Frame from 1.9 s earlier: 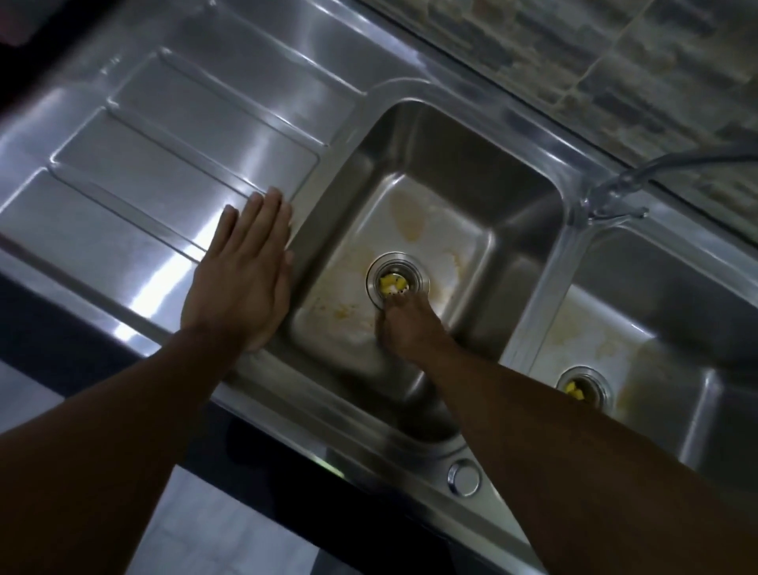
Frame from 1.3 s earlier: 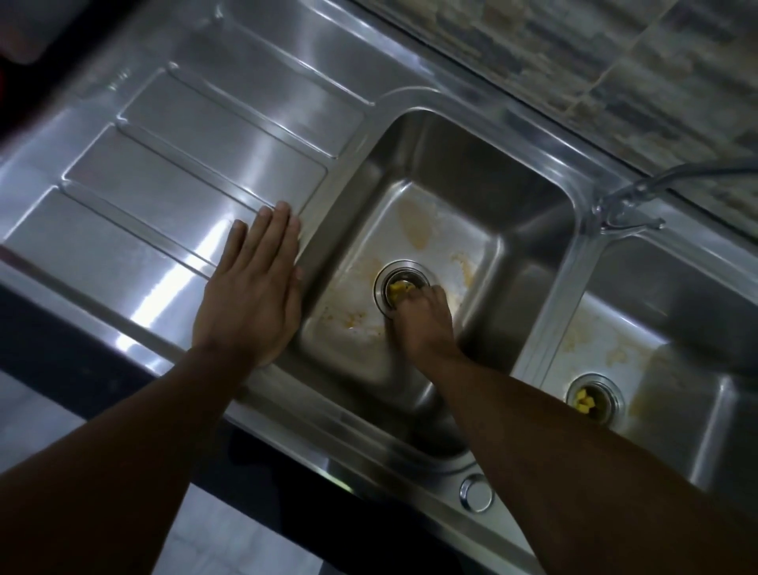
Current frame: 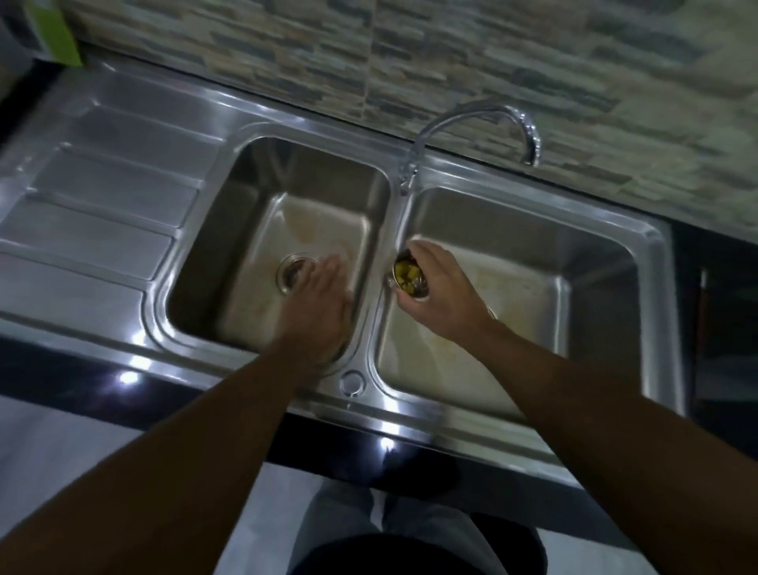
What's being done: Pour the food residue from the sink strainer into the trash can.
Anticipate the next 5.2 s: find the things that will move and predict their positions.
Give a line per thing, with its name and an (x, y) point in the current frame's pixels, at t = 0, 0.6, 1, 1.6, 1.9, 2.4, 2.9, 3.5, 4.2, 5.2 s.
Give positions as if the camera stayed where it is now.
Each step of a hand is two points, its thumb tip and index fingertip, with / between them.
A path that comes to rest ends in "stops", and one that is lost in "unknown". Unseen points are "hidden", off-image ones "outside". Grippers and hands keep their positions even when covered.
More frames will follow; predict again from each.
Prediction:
metal sink strainer basket: (410, 276) (424, 339) (426, 339) stops
metal sink strainer basket: (471, 325) (471, 325) (471, 325) (471, 325) (471, 325) (474, 325) (497, 339) (493, 360) (499, 358) (499, 358)
left hand: (346, 290)/(342, 258) (404, 284)/(397, 247) (402, 281)/(397, 247) (400, 283)/(398, 246) (400, 283)/(397, 247) (402, 284)/(398, 247) (404, 281)/(397, 247) (402, 282)/(397, 247) (476, 365)/(472, 330) (575, 443)/(566, 410)
right hand: (396, 292)/(411, 245) (416, 348)/(431, 316) (415, 351)/(430, 315) (469, 346)/(470, 331) (470, 344)/(472, 339) (471, 345)/(478, 339) (483, 353)/(505, 318) (487, 371)/(503, 341) (572, 371)/(588, 342) (692, 354)/(710, 344)

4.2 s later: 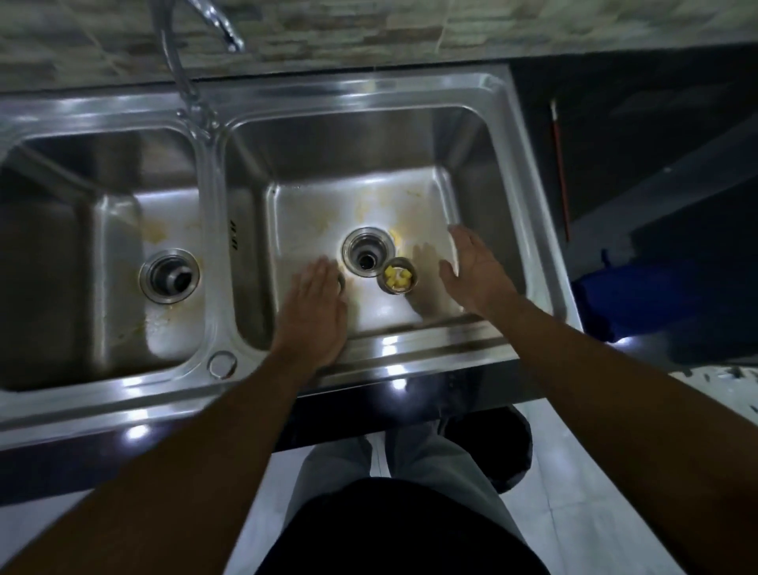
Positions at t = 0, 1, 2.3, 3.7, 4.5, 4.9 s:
metal sink strainer basket: (324, 285) (324, 285) (328, 284) (633, 436) (529, 449) (512, 448)
thin red paintbrush: (560, 170) (560, 162) (398, 280) outside (604, 531) (588, 512)
left hand: (341, 295)/(330, 260) (462, 327)/(453, 299) (338, 307)/(314, 259) (635, 483)/(655, 417) (530, 473)/(541, 436) (512, 467)/(521, 437)
right hand: (445, 259)/(454, 224) (555, 193)/(570, 176) (379, 277)/(372, 261) outside (573, 507)/(575, 499) (561, 496)/(564, 490)

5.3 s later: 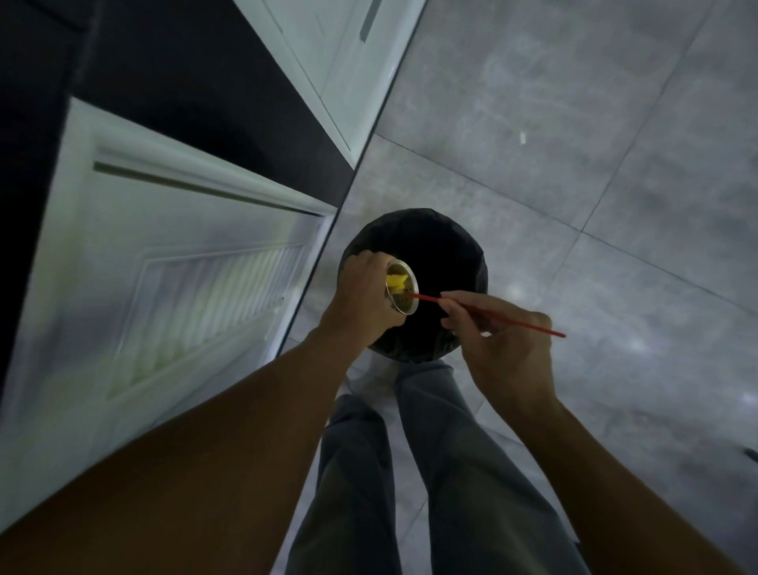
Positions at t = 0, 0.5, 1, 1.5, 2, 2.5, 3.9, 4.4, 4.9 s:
metal sink strainer basket: (400, 287) (396, 286) (393, 289) (396, 290) (397, 287) (395, 286) (392, 283) (390, 290) (323, 286)
thin red paintbrush: (480, 312) (472, 307) (475, 306) (470, 311) (473, 312) (470, 312) (481, 317) (508, 327) (628, 361)
left hand: (409, 314)/(392, 261) (403, 312)/(389, 261) (398, 319)/(385, 265) (399, 318)/(387, 254) (401, 314)/(388, 248) (399, 313)/(387, 244) (395, 309)/(383, 260) (396, 322)/(382, 266) (358, 370)/(285, 196)
right hand: (447, 308)/(447, 289) (445, 302)/(446, 289) (448, 302)/(448, 290) (443, 306)/(441, 293) (444, 306)/(443, 294) (441, 305)/(442, 295) (453, 304)/(457, 292) (480, 321)/(482, 309) (567, 333)/(549, 343)

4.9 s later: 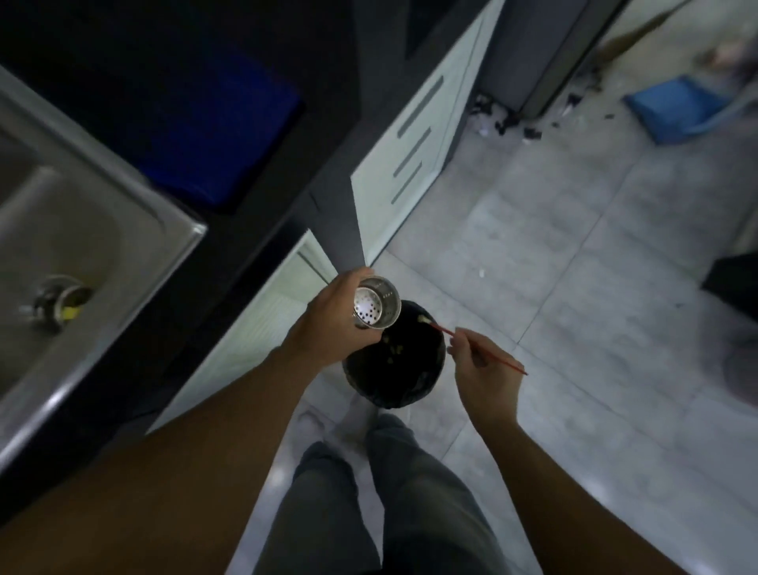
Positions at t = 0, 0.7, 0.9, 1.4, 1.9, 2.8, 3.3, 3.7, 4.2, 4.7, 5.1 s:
metal sink strainer basket: (375, 303) outside outside outside (16, 395) (12, 399) (12, 399) (12, 399) (12, 399) hidden hidden
metal sink strainer basket: (73, 306) (73, 306) (73, 306) (73, 306) (73, 306) (81, 306) (11, 318) (5, 289) (249, 273) (380, 303) (390, 328)
thin red paintbrush: (473, 345) (102, 264) (19, 304) (19, 319) (14, 323) (47, 324) (20, 310) (91, 289) (367, 312) (461, 361) (449, 386)
left hand: (382, 335)/(373, 271) (40, 303)/outside outside (20, 411)/outside (32, 409)/outside (105, 325)/(71, 298) (41, 322)/outside (54, 302)/outside (285, 311)/(235, 248) (392, 333)/(374, 281) (396, 352)/(388, 311)
right hand: (457, 337)/(448, 333) (80, 252)/(42, 198) (1, 301)/outside (5, 322)/outside outside/(2, 293) (28, 320)/(33, 294) (12, 304)/outside (56, 269)/(54, 241) (360, 296)/(356, 272) (455, 342)/(454, 325) (433, 368)/(428, 360)

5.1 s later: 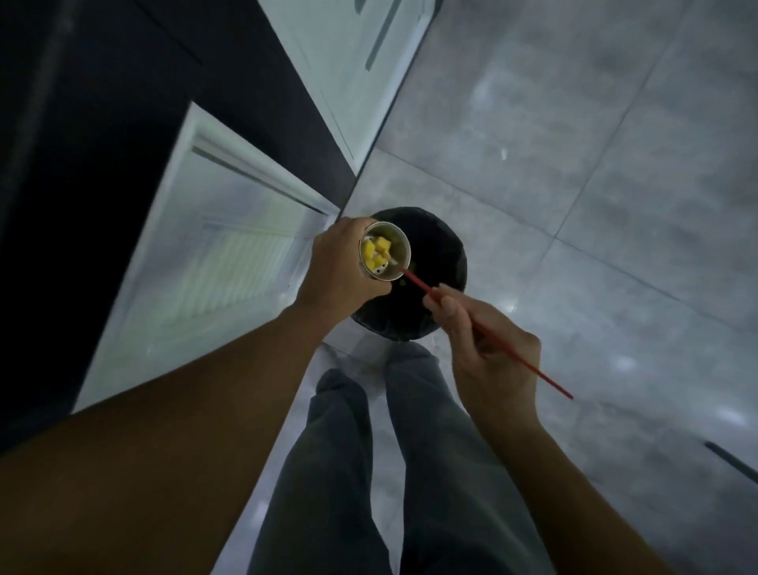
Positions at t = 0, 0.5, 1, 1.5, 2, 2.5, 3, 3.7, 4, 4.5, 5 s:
metal sink strainer basket: (384, 251) (389, 254) (382, 257) (384, 264) (383, 266) (382, 266) (382, 269) (385, 279) stops
thin red paintbrush: (480, 328) (451, 300) (436, 292) (435, 298) (448, 303) (452, 297) (441, 292) (450, 302) (443, 299) (443, 300) (452, 301)
left hand: (398, 283)/(378, 226) (393, 283)/(382, 235) (387, 285)/(375, 240) (386, 290)/(377, 247) (384, 293)/(377, 247) (383, 293)/(376, 250) (383, 294)/(377, 251) (384, 305)/(380, 265) (385, 304)/(381, 263) (388, 307)/(385, 268) (391, 303)/(386, 269)
right hand: (451, 306)/(443, 292) (433, 285)/(429, 277) (421, 279)/(414, 271) (418, 283)/(413, 274) (431, 287)/(426, 278) (433, 283)/(428, 274) (422, 282)/(416, 277) (429, 292)/(423, 288) (424, 290)/(419, 285) (424, 290)/(418, 285) (432, 289)/(427, 283)

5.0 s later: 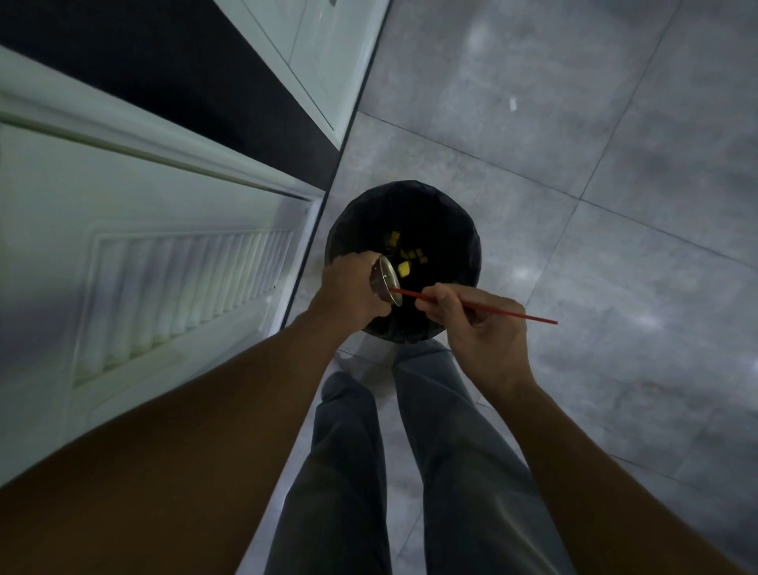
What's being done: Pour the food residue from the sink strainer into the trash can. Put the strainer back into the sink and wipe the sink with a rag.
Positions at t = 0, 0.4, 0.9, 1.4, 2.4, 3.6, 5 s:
metal sink strainer basket: (385, 281) (392, 273) (389, 269) (392, 267) (368, 274) hidden outside
thin red paintbrush: (469, 305) (473, 295) (470, 290) (474, 290) (491, 291) hidden outside
left hand: (390, 307)/(381, 264) (402, 304)/(390, 254) (400, 299)/(387, 250) (399, 300)/(390, 251) (383, 308)/(351, 238) unknown
right hand: (440, 291)/(433, 283) (449, 282)/(442, 276) (444, 275)/(436, 268) (442, 274)/(433, 268) (468, 274)/(458, 276) unknown

